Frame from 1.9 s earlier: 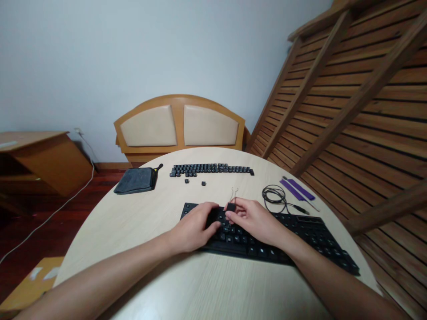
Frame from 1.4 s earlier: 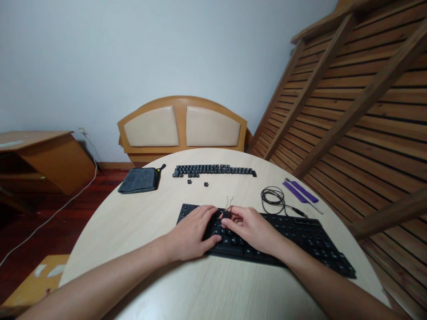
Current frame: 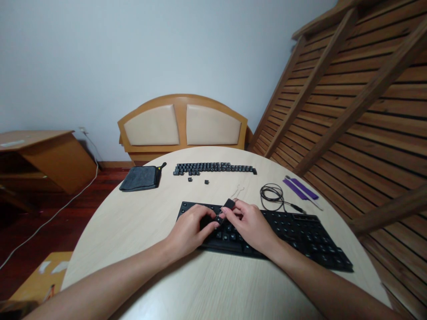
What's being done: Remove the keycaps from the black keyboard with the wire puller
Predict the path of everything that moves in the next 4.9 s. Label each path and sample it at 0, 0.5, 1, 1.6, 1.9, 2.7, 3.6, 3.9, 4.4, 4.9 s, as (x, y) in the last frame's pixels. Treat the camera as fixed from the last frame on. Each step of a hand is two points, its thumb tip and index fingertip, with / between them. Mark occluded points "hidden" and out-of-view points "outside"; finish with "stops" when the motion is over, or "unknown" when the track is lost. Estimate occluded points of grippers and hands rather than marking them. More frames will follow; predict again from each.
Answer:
black wired keyboard: (253, 230) (253, 230) (253, 230) (253, 230) (253, 230) (253, 230) (253, 230) (250, 229) (236, 227) (236, 228)
wire keycap puller with black handle: (229, 205) (230, 203) (230, 202) (231, 201) (231, 201) (232, 201) (228, 204) (214, 201) (208, 202) (209, 208)
black keycap: (220, 220) (220, 217) (220, 217) (215, 203) (204, 172) stops
left hand: (216, 223)/(216, 219) (216, 222)/(218, 217) (216, 223)/(222, 217) (213, 205)/(217, 200) (204, 173)/(206, 171) (202, 174)/(204, 172) (228, 205)/(229, 206) (215, 200)/(215, 203) (209, 205)/(209, 205) (210, 212)/(210, 214)
right hand: (222, 209)/(223, 214) (222, 205)/(222, 211) (222, 206)/(222, 212) (222, 203)/(222, 210) (222, 204)/(223, 213) (223, 203)/(224, 213) (222, 210)/(226, 220) (232, 251)/(223, 208) (217, 249)/(211, 207) (215, 232)/(213, 222)

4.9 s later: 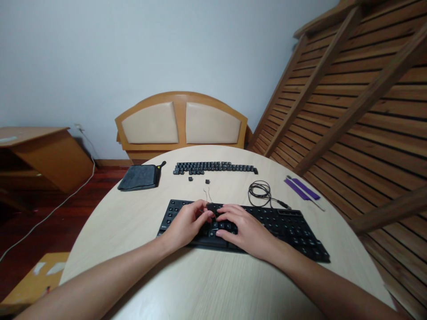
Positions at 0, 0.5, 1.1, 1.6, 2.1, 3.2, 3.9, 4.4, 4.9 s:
black keycap: hidden hidden (214, 221) (215, 222) (214, 223) (212, 171) (206, 172) stops
right hand: (217, 233)/(215, 223) (217, 229)/(216, 224) (216, 226)/(215, 222) (217, 228)/(215, 218) (215, 227)/(213, 223) (213, 175)/(211, 172) (208, 174)/(207, 172) (207, 174)/(206, 171) (215, 178)/(214, 175)

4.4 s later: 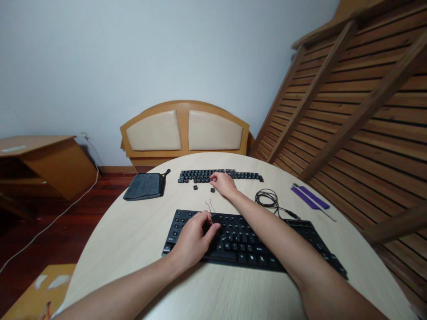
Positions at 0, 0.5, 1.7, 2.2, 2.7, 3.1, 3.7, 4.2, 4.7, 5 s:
wire keycap puller with black handle: (213, 218) (214, 218) (218, 219) (218, 220) (221, 228) (218, 223) (213, 214) stops
black keycap: hidden hidden hidden hidden hidden hidden (221, 234) (222, 237) (221, 235) (226, 217)
left hand: (217, 224)/(213, 229) (217, 223)/(213, 229) (221, 224)/(219, 232) (222, 227)/(220, 234) (223, 236)/(219, 240) (221, 229)/(216, 235) (220, 220)/(214, 224) (220, 222)/(213, 226) (220, 223)/(214, 227) (217, 219)/(213, 224)
right hand: (212, 182)/(211, 179) (221, 187)/(219, 184) (235, 273)/(225, 232) (234, 271)/(224, 235) (229, 250)/(224, 238) (225, 244)/(225, 239) (222, 237)/(223, 232) (222, 240)/(222, 229) (220, 240)/(221, 234) (226, 218)/(225, 215)

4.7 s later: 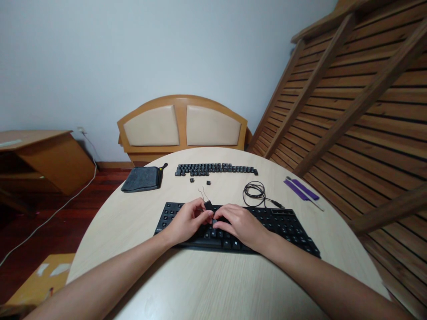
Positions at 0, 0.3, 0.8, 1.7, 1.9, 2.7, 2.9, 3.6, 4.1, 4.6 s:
wire keycap puller with black handle: (208, 205) (207, 204) (207, 204) (206, 204) (206, 204) (211, 204) (214, 205) (215, 211) (213, 212) (209, 206)
black keycap: (214, 221) (219, 205) (217, 171) (211, 173) stops
left hand: (214, 211)/(209, 216) (211, 208)/(208, 212) (211, 209)/(208, 214) (211, 209)/(208, 214) (211, 209)/(208, 214) (215, 209)/(212, 215) (218, 211)/(215, 219) (217, 217)/(213, 223) (216, 219)/(211, 225) (215, 212)/(209, 217)
right hand: (214, 227)/(215, 222) (220, 207)/(219, 205) (217, 174)/(215, 171) (213, 175)/(211, 172) (212, 175)/(210, 172) (239, 256)/(224, 212) (232, 258)/(220, 212) (220, 251)/(217, 223) (219, 236)/(217, 226) (217, 228)/(216, 224)

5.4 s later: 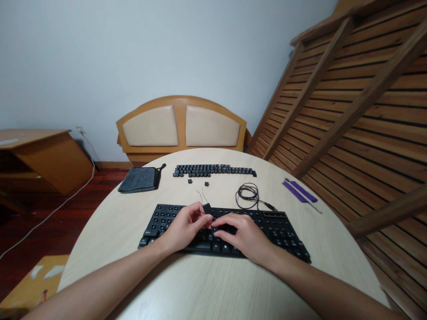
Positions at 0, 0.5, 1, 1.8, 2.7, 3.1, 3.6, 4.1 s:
black keycap: (215, 228) (215, 230) (222, 197) (214, 174) stops
right hand: (216, 233)/(211, 227) (214, 234)/(211, 229) (222, 200)/(221, 197) (216, 176)/(214, 173) (216, 177)/(214, 173) (222, 202)/(220, 195) (230, 263)/(218, 215) (223, 264)/(214, 216)

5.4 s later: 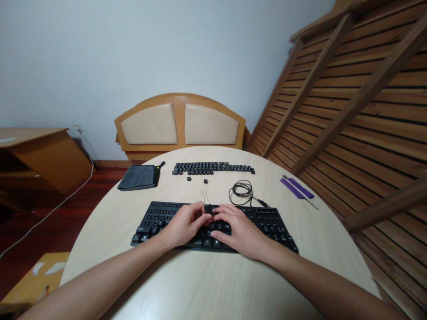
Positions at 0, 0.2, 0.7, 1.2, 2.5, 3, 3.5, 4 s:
black keycap: hidden (211, 223) (213, 222) (212, 222) (218, 169) (216, 172) stops
right hand: (213, 234)/(212, 223) (212, 229)/(212, 223) (216, 226)/(214, 218) (214, 227)/(212, 222) (219, 172)/(217, 169) stops

